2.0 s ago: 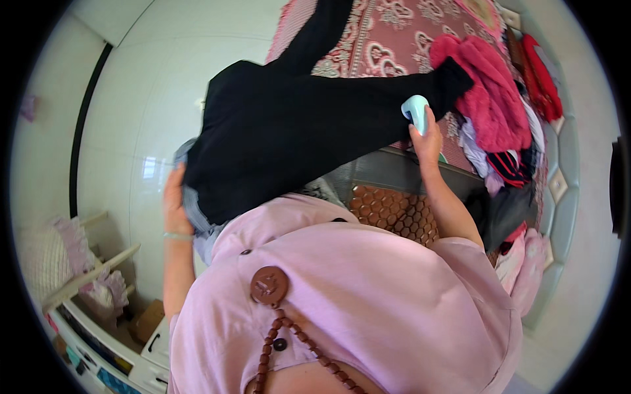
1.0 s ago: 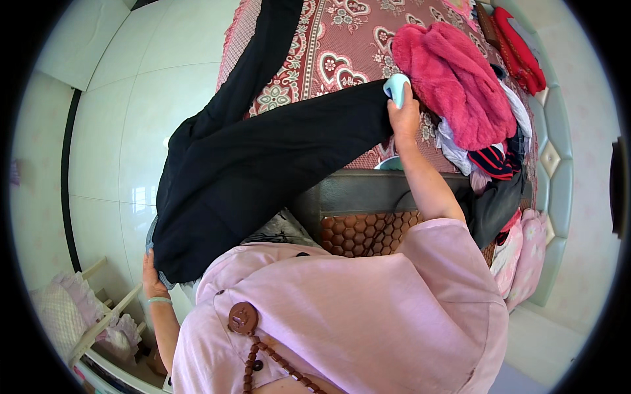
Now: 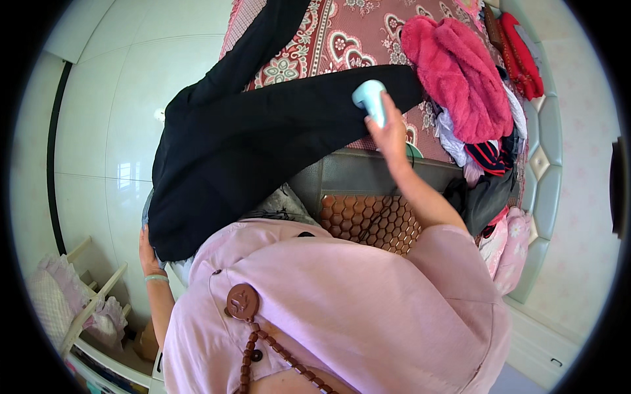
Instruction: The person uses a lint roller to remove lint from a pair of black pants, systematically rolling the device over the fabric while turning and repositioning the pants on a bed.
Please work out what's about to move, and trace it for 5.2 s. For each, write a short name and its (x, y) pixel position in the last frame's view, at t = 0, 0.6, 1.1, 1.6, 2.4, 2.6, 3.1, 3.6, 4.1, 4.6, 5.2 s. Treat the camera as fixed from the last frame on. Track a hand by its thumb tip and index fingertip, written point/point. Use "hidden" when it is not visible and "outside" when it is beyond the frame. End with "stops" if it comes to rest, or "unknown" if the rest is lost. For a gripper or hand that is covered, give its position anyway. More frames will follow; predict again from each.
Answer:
black pants: (251, 138) (247, 145) (243, 138) (243, 135) (277, 107) (305, 76) (285, 99) (280, 121) (285, 97) (290, 97) (277, 108)
mint green electric lint remover: (372, 100) (404, 96) (312, 16) outside (380, 102) (280, 104) (404, 87) (248, 68) (389, 58) (358, 94) (401, 91)
left hand: (144, 225)/(151, 220) (153, 222)/(154, 218) (201, 110)/(193, 102) (210, 135)/(204, 119) (230, 158)/(229, 134) (241, 150)/(237, 127) (241, 147)/(237, 128) (241, 147)/(238, 128) (240, 146)/(236, 128) (235, 146)/(231, 128) (210, 153)/(196, 125)
right hand: (368, 119)/(382, 92) (399, 110)/(413, 88) (306, 25)/(317, 19) (265, 0)/outside (368, 122)/(384, 111) (291, 130)/(302, 90) (395, 102)/(413, 82) (260, 87)/(257, 53) (384, 73)/(397, 52) (358, 116)/(371, 87) (392, 93)/(401, 96)

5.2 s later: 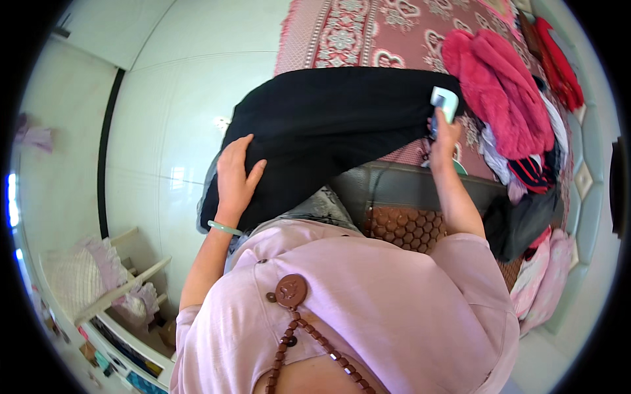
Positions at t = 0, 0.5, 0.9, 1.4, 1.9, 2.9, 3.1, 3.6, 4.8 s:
black pants: (325, 123) (312, 126) (366, 136) (351, 160) (349, 165) (344, 164) (342, 166) (341, 169) (337, 170)
mint green electric lint remover: (444, 106) (451, 81) (553, 144) (415, 118) (378, 127) (309, 94) (289, 93) (284, 106) (300, 126)
left hand: (264, 161)/(251, 136) (258, 127)/(250, 113) (369, 217)/(380, 196) (255, 88)/(244, 87) (255, 89)/(261, 96) (249, 93)/(244, 104) (246, 93)/(244, 104) (247, 93)/(244, 106) (240, 93)/(245, 101)
right hand: (435, 108)/(444, 112) (447, 79)/(448, 85) (546, 142)/(546, 146) (412, 133)/(426, 115) (384, 148)/(389, 116) (321, 111)/(315, 80) (305, 112)/(295, 81) (295, 125)/(294, 92) (314, 147)/(306, 110)

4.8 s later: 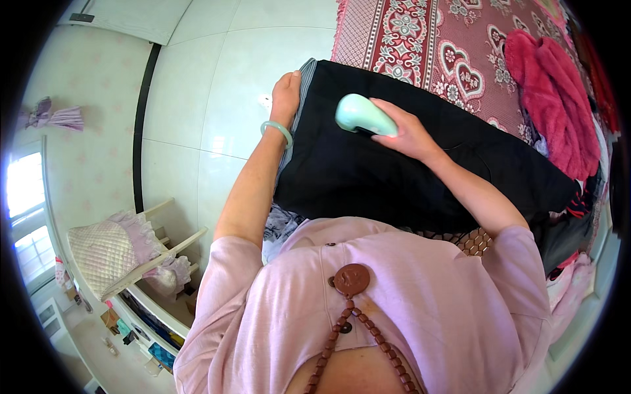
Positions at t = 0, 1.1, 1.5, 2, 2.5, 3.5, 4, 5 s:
black pants: (394, 163) (401, 154) (401, 162) (405, 149) (388, 124) (364, 130) (367, 112) (346, 111)
mint green electric lint remover: (363, 115) (439, 135) (383, 101) (444, 102) (467, 115) (402, 153) (338, 155) (348, 164)
left hand: (296, 71)/(301, 80) (291, 73)/(297, 76) (291, 73)/(298, 79) (305, 43)/(304, 55) (238, 131)/(248, 132) (271, 168)/(279, 158) (269, 160)/(282, 152) (274, 159)/(290, 154)
right hand: (376, 139)/(371, 99) (443, 159)/(444, 123) (398, 124)/(393, 89) (448, 119)/(455, 90) (471, 146)/(483, 105) (408, 177)/(412, 136) (368, 175)/(343, 143) (375, 182)/(339, 154)

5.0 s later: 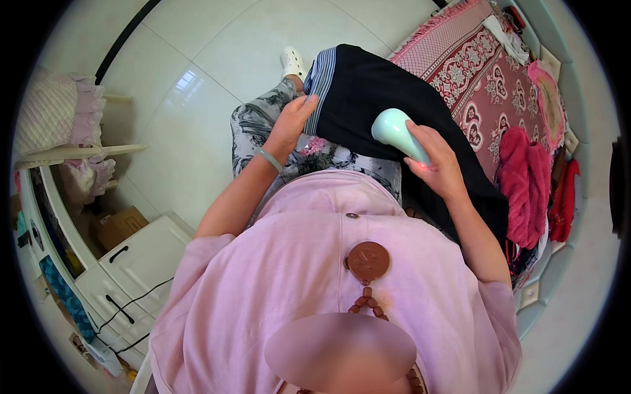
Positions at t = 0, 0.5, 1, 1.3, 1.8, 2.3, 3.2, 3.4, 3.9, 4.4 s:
black pants: (404, 98) (399, 90) (398, 88) (399, 87) (403, 91) (400, 119) (386, 109) (384, 98) (390, 104) (395, 94)
mint green electric lint remover: (398, 134) (364, 115) (352, 118) (370, 119) (364, 116) (456, 167) (427, 159) (405, 135) (425, 165) (386, 129)
left hand: (314, 96)/(326, 102) (311, 94)/(322, 102) (312, 93)/(324, 101) (311, 95)/(323, 101) (307, 93)/(320, 97) (275, 78)/(288, 82) (272, 87)/(280, 93) (272, 85)/(281, 92) (275, 81)/(284, 89) (276, 62)/(283, 72)
right hand: (405, 160)/(404, 121) (384, 142)/(371, 105) (374, 143)/(359, 106) (390, 146)/(377, 108) (381, 143)/(374, 106) (452, 190)/(470, 161) (428, 182)/(437, 149) (410, 164)/(416, 130) (427, 189)/(433, 158) (402, 156)/(396, 121)

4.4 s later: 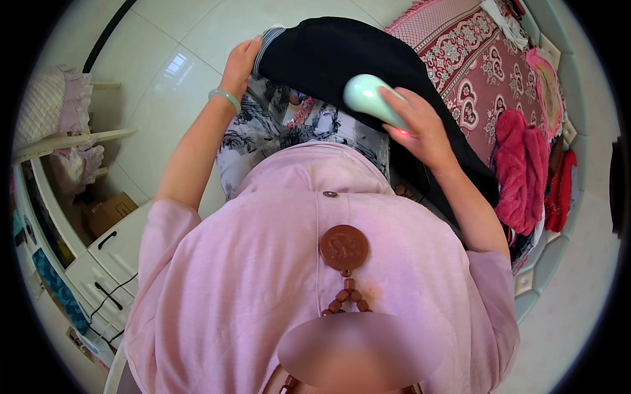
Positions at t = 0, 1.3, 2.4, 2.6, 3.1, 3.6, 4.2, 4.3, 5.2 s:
black pants: (385, 67) (383, 65) (383, 87) (381, 81) (379, 64) (390, 82) (379, 73) (379, 63) (365, 48)
mint green electric lint remover: (373, 99) (400, 104) (344, 32) (370, 50) (432, 96) (463, 128) (393, 112) (367, 100) (302, 84)
left hand: (260, 36)/(268, 46) (282, 15)/(271, 25) (268, 30)/(269, 42) (267, 31)/(270, 39) (318, 41)/(321, 28) (326, 110)/(332, 104) (287, 83)/(292, 88) (286, 77)/(294, 79) (277, 72)/(290, 73)
right hand: (391, 128)/(383, 90) (407, 127)/(417, 94) (359, 60)/(352, 21) (384, 76)/(379, 39) (430, 112)/(440, 85) (457, 154)/(471, 121) (407, 139)/(410, 101) (385, 127)/(372, 89) (332, 101)/(299, 76)

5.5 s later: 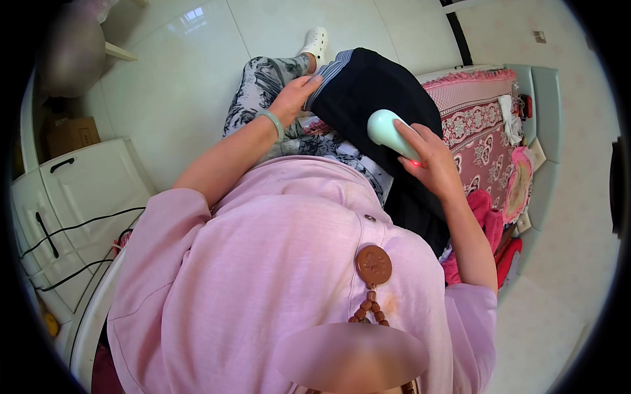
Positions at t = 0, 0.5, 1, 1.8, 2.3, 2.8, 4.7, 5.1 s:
black pants: (399, 98) (389, 133) (403, 98) (402, 101) (402, 103) (394, 111) (393, 149) (408, 136)
mint green electric lint remover: (391, 134) (372, 96) (335, 100) (383, 131) (371, 127) (399, 152) (437, 229) (473, 192)
left hand: (319, 76)/(328, 83) (319, 77)/(326, 85) (316, 74)/(326, 84) (313, 73)/(323, 83) (313, 72)/(322, 82) (311, 75)/(319, 85) (291, 70)/(297, 76) (345, 14)/(347, 21)
right hand: (402, 159)/(393, 120) (382, 128)/(380, 88) (353, 129)/(342, 93) (397, 159)/(389, 121) (386, 157)/(380, 121) (405, 180)/(409, 146) (434, 231)/(437, 228) (474, 194)/(472, 193)

